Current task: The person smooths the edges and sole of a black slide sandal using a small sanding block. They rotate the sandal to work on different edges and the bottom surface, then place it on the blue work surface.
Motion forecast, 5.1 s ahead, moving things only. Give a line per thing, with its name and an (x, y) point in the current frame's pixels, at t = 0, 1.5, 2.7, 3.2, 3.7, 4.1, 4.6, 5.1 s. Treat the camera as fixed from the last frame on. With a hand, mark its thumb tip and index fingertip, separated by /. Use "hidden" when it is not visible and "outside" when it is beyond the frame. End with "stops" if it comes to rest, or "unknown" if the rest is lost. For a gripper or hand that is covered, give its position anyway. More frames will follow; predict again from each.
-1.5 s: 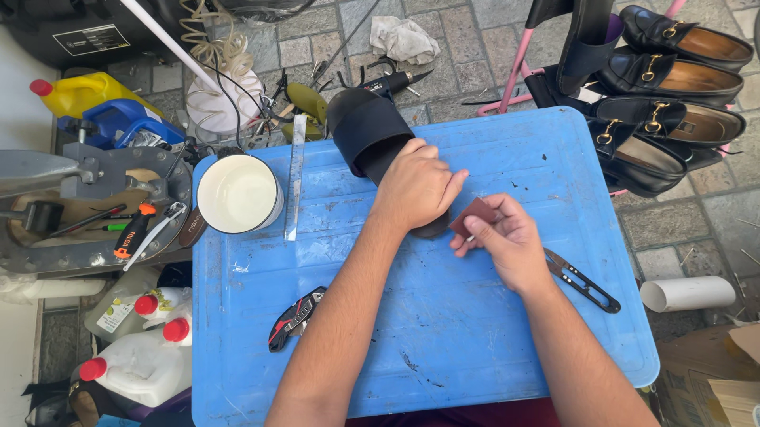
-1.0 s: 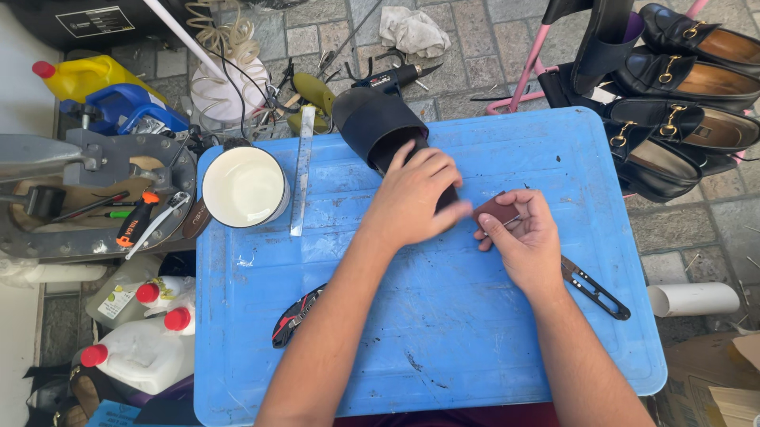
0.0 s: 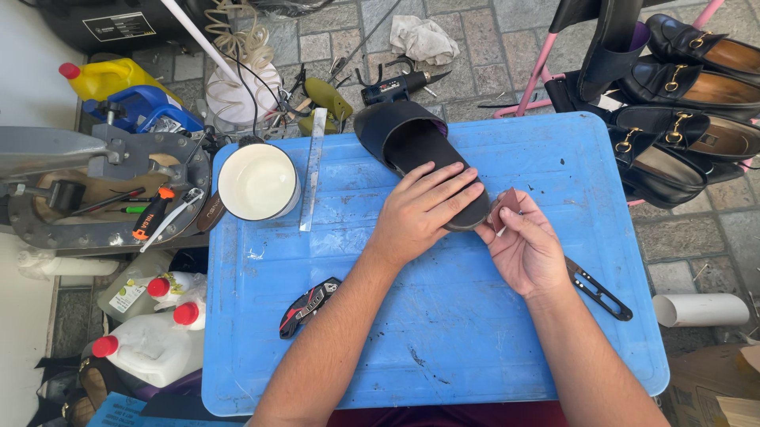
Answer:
small reddish-brown sanding block: (503, 210) (492, 204) (491, 206) (486, 212) (490, 207) (494, 202) (486, 212) (492, 205)
right hand: (504, 207)/(506, 200) (489, 208)/(495, 202) (488, 204)/(495, 196) (480, 211)/(490, 202) (485, 206)/(493, 200) stops

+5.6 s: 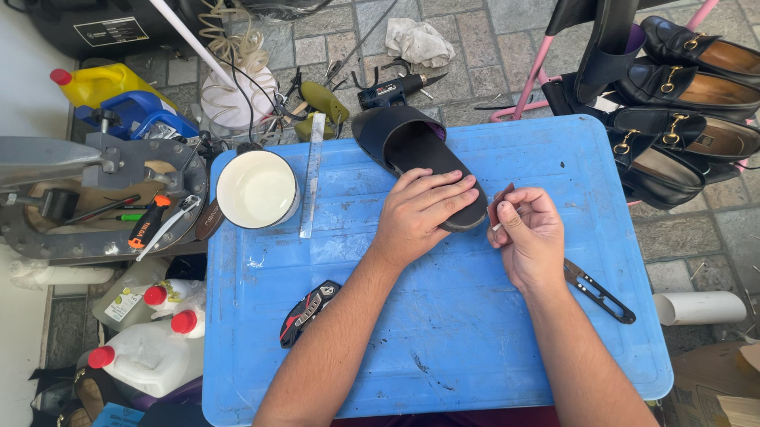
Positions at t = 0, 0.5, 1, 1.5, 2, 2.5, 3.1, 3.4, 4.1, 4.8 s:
small reddish-brown sanding block: (500, 205) (500, 207) (499, 207) (495, 213) (514, 207) (502, 213) (491, 223) (486, 227) (496, 211) (509, 208)
right hand: (504, 205)/(510, 201) (495, 209)/(505, 203) (496, 209)/(504, 203) (493, 212)/(500, 205) (519, 200)/(526, 197) (497, 212)/(505, 213) (492, 212)/(500, 214) (489, 213)/(497, 215) (502, 213)/(508, 207) (508, 207)/(518, 186)

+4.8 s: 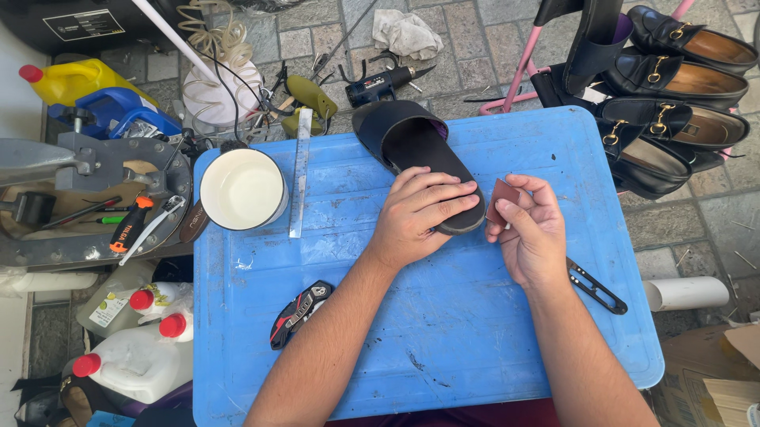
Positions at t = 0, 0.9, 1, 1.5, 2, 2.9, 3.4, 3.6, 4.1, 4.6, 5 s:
small reddish-brown sanding block: (502, 202) (500, 211) (500, 217) (500, 220) (502, 205) (507, 210) (494, 217) (502, 201) (502, 206) (511, 210) (501, 225)
left hand: (462, 225)/(476, 199) (462, 236)/(485, 183) (466, 235)/(487, 181) (464, 232)/(481, 182) (465, 233)/(482, 183) (468, 233)/(482, 185) (469, 235)/(481, 177) (472, 235)/(476, 177) (470, 232)/(471, 182) (475, 233)/(471, 178) (481, 245)/(473, 189)
right hand: (502, 201)/(512, 179) (490, 213)/(500, 197) (490, 220)/(501, 204) (491, 217)/(506, 207) (493, 205)/(504, 189) (505, 214)/(515, 195) (489, 221)/(496, 204) (496, 204)/(506, 189) (495, 211)/(507, 195) (509, 210)/(517, 191) (495, 224)/(506, 205)

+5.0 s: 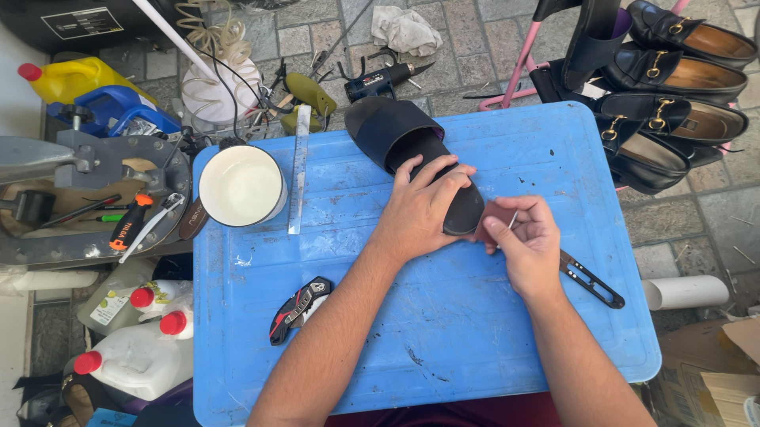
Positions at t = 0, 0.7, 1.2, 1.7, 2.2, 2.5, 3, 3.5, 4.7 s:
black slide sandal: (413, 151) (385, 185) (385, 185) (385, 185) (412, 168) (419, 159) (413, 157) (421, 161) (417, 137)
small reddish-brown sanding block: (495, 221) (502, 209) (496, 214) (498, 213) (511, 211) (501, 206) (510, 201) (515, 202) (471, 231)
left hand: (476, 240)/(468, 184) (544, 350)/(550, 310) (485, 330)/(486, 307) outside (466, 267)/(464, 187) (467, 257)/(460, 174) (445, 262)/(464, 178) (475, 249)/(468, 198) (449, 184)/(451, 207)
right hand: (490, 219)/(501, 201) (504, 209)/(520, 201) (501, 211)/(513, 205) (503, 211)/(515, 205) (505, 213)/(525, 196) (496, 213)/(500, 207) (505, 204)/(512, 195) (517, 204)/(520, 197) (462, 241)/(465, 227)

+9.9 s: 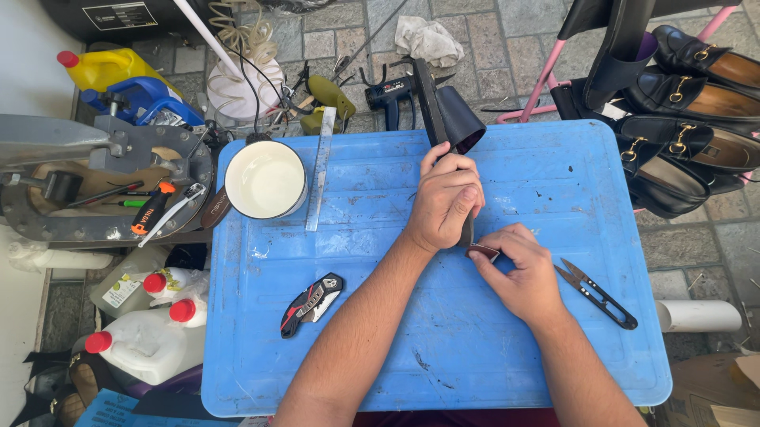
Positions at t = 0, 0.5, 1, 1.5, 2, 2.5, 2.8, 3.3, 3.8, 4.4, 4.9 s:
black slide sandal: (445, 141) (446, 139) (445, 141) (445, 139) (444, 162) (448, 163) (455, 167) (494, 178) (493, 172) (442, 206) (433, 205)
small reddish-brown sanding block: (483, 251) (488, 235) (483, 252) (483, 244) (506, 233) (509, 234) (510, 231) (527, 226) (529, 236) (524, 236) (542, 175)
left hand: (475, 185)/(471, 213) (475, 187)/(471, 213) (471, 187)/(467, 214) (467, 182)/(466, 210) (356, 144)/(400, 179) (371, 143)/(398, 178) (366, 146)/(404, 182) (463, 180)/(464, 199) (486, 240)/(483, 220) (451, 225)/(442, 178) (462, 234)/(434, 182)
right hand: (473, 255)/(477, 250) (476, 239)/(479, 234) (472, 256)/(476, 249) (472, 250)/(476, 244) (499, 238)/(499, 230) (500, 236)/(497, 225) (502, 236)/(501, 226) (528, 223)/(522, 219) (514, 237)/(522, 241) (513, 240)/(526, 234) (545, 181)/(547, 172)

